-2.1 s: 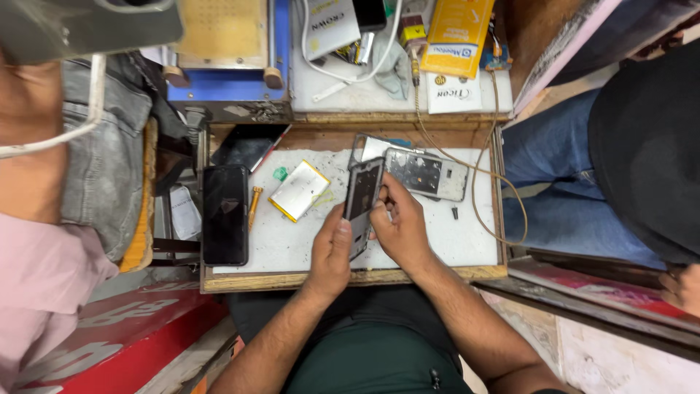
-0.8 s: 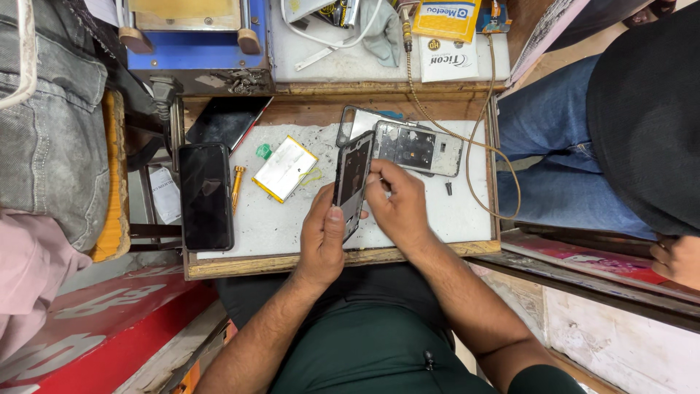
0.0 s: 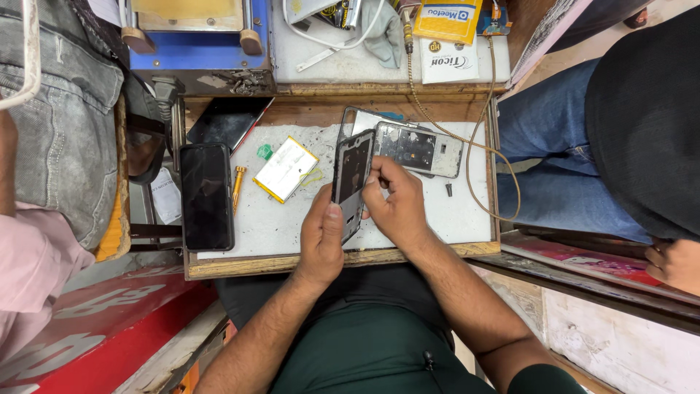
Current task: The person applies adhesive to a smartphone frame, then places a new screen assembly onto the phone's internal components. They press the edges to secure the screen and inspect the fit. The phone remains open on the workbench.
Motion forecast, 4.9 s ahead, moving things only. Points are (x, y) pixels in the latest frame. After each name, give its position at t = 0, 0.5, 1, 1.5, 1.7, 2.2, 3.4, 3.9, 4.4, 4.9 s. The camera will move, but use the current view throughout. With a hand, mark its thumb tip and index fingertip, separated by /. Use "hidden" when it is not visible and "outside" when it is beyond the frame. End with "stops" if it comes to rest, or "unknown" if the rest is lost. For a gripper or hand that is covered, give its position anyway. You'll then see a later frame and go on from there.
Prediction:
grey smartphone mid-frame: (352, 186) (339, 199) (300, 168) (308, 169) (306, 169) (305, 173) (357, 188) (362, 201) (283, 184) (378, 195)
left hand: (333, 208)/(355, 185) (305, 208)/(342, 186) (268, 180)/(313, 150) (288, 195)/(314, 156) (288, 198)/(314, 156) (284, 198)/(310, 158) (341, 227)/(354, 185) (343, 243)/(350, 202) (256, 198)/(294, 166) (340, 218)/(347, 207)
right hand: (370, 176)/(362, 166) (363, 202)/(357, 178) (362, 205)/(355, 204) (353, 213)/(348, 211) (355, 211)/(348, 210) (362, 209)/(355, 212) (362, 220)/(359, 220) (364, 220)/(362, 211) (382, 216)/(379, 207) (430, 199)/(424, 192)

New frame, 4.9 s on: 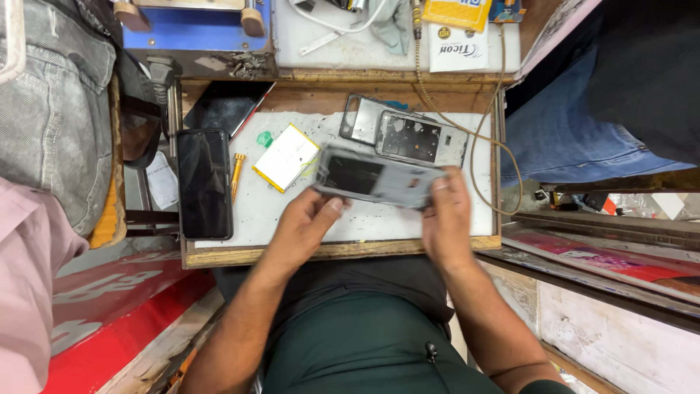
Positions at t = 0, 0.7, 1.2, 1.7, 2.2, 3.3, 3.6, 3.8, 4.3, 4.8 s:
grey smartphone mid-frame: (381, 178) (475, 174) (459, 189) (418, 196) (410, 205) (400, 246) (392, 228) (385, 241) (395, 231) (404, 237)
black and yellow glue tube: hidden hidden outside outside hidden (358, 232) (356, 211) (353, 216) (311, 193) (328, 201)
left hand: (338, 202)/(346, 191) (356, 32)/(354, 25) (238, 54)/(229, 38) (283, 158)/(270, 143) (381, 8)/outside (316, 246)/(332, 223) (343, 225)/(341, 189) (346, 217)/(338, 195) (312, 195)/(304, 176) (326, 204)/(322, 182)
right hand: (438, 184)/(431, 177) (486, 158)/(509, 135) (463, 142)/(465, 123) (408, 156)/(404, 140) (395, 163)/(389, 151) (380, 202)/(394, 216) (387, 193)/(396, 202) (376, 205)/(380, 219) (392, 192)/(383, 198) (395, 203)/(390, 200)

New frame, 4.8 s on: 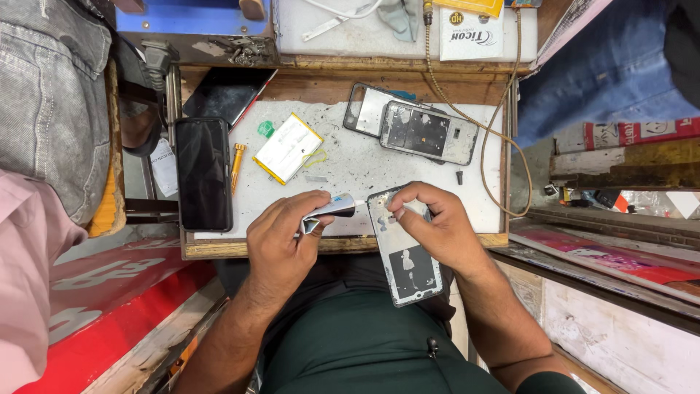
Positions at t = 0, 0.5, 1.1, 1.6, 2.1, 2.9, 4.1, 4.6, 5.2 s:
grey smartphone mid-frame: (405, 245) (405, 243) (406, 243) (408, 244) (409, 241) (411, 240) (418, 239) (473, 228) (451, 214)
black and yellow glue tube: (330, 209) (331, 205) (332, 207) (333, 207) (334, 204) (337, 204) (342, 207) (308, 91) (290, 85)
left hand: (328, 215)/(323, 196) (325, 210)/(322, 193) (328, 211)/(324, 194) (326, 209)/(324, 193) (325, 206)/(326, 191) (323, 202)/(328, 187) (327, 203)/(334, 188) (315, 86)/(297, 62) (372, 186)/(372, 180)
right hand: (397, 211)/(392, 209) (398, 211)/(393, 208) (401, 211)/(394, 208) (402, 212)/(397, 209) (403, 211)/(397, 208) (405, 209)/(399, 206) (412, 207)/(407, 204) (480, 191)/(480, 186) (457, 183)/(451, 178)

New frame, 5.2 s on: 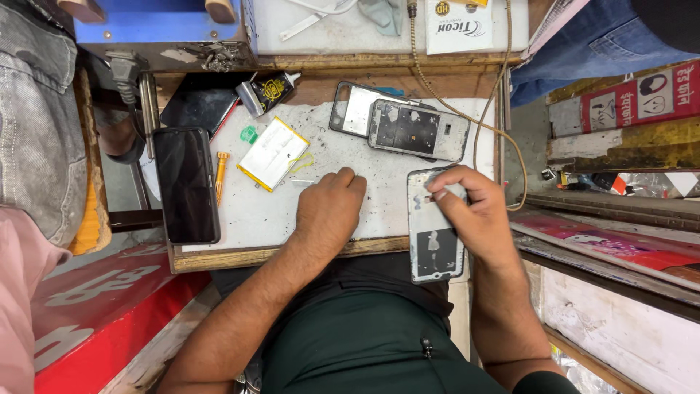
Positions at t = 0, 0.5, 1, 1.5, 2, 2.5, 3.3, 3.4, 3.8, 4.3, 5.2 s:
grey smartphone mid-frame: (435, 225) (396, 243) (384, 246) (377, 242) (381, 260) (378, 255) (376, 251) (378, 248) (380, 240) (367, 255) (373, 258)
left hand: (355, 197)/(355, 191) (347, 197)/(355, 196) (346, 200)/(355, 198) (354, 224)/(353, 221) (364, 234)/(363, 218) (361, 241)/(356, 226) (355, 233)/(356, 223) (356, 231)/(355, 219) (361, 237)/(355, 221) (353, 244)/(356, 239) (362, 247)/(357, 235)
right hand: (440, 193)/(433, 188) (398, 215)/(392, 201) (388, 222)/(386, 202) (366, 228)/(370, 215) (377, 228)/(374, 222) (372, 237)/(373, 227) (372, 230)/(372, 222) (371, 229)/(372, 220) (371, 233)/(373, 228) (375, 240)/(369, 233) (376, 244)/(376, 238)

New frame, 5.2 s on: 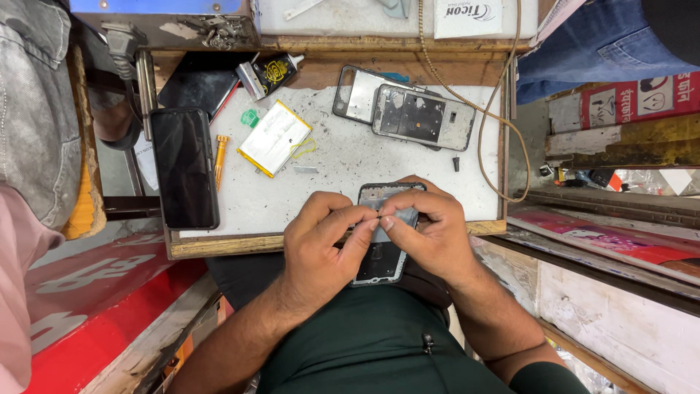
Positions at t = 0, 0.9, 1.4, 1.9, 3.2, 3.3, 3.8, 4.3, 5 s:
grey smartphone mid-frame: (383, 235) (374, 244) (390, 230) (385, 227) (369, 239) (370, 236) (376, 209) (377, 212) (358, 239)
left hand: (373, 222)/(369, 209) (341, 211)/(340, 199) (345, 226)/(344, 215) (344, 224)/(342, 215) (357, 218)/(362, 201) (355, 220)/(362, 202) (335, 197)/(331, 189) (337, 205)/(333, 194) (348, 203)/(347, 186)
right hand: (386, 222)/(386, 215) (381, 228)/(380, 225) (370, 240)/(378, 244) (367, 236)/(372, 240) (381, 213)/(368, 211) (381, 213)/(371, 208) (373, 217)/(365, 210) (367, 217)/(361, 213) (378, 217)/(373, 215)

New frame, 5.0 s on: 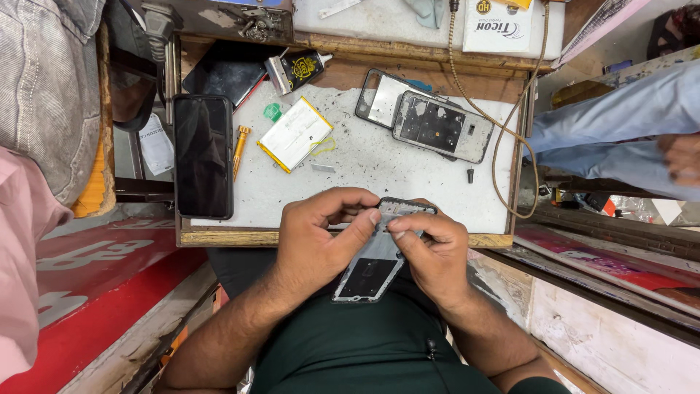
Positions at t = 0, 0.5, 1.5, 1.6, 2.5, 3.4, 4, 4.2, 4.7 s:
grey smartphone mid-frame: (378, 251) (373, 250) (393, 222) (393, 218) (381, 210) (379, 214) (379, 219) stops
left hand: (374, 216)/(374, 198) (370, 210)/(373, 197) (363, 173)/(369, 167) (364, 173)/(367, 163) (353, 166)/(359, 158) (351, 168)/(360, 165) (354, 172)/(360, 170) (355, 174)/(361, 166) (359, 182)/(363, 169)
right hand: (397, 230)/(393, 228) (391, 231)/(386, 227) (395, 194)/(408, 148) (394, 189)/(404, 145) (381, 184)/(386, 149) (378, 186)/(378, 159) (380, 193)/(379, 165) (379, 193)/(382, 165) (382, 194)/(387, 161)

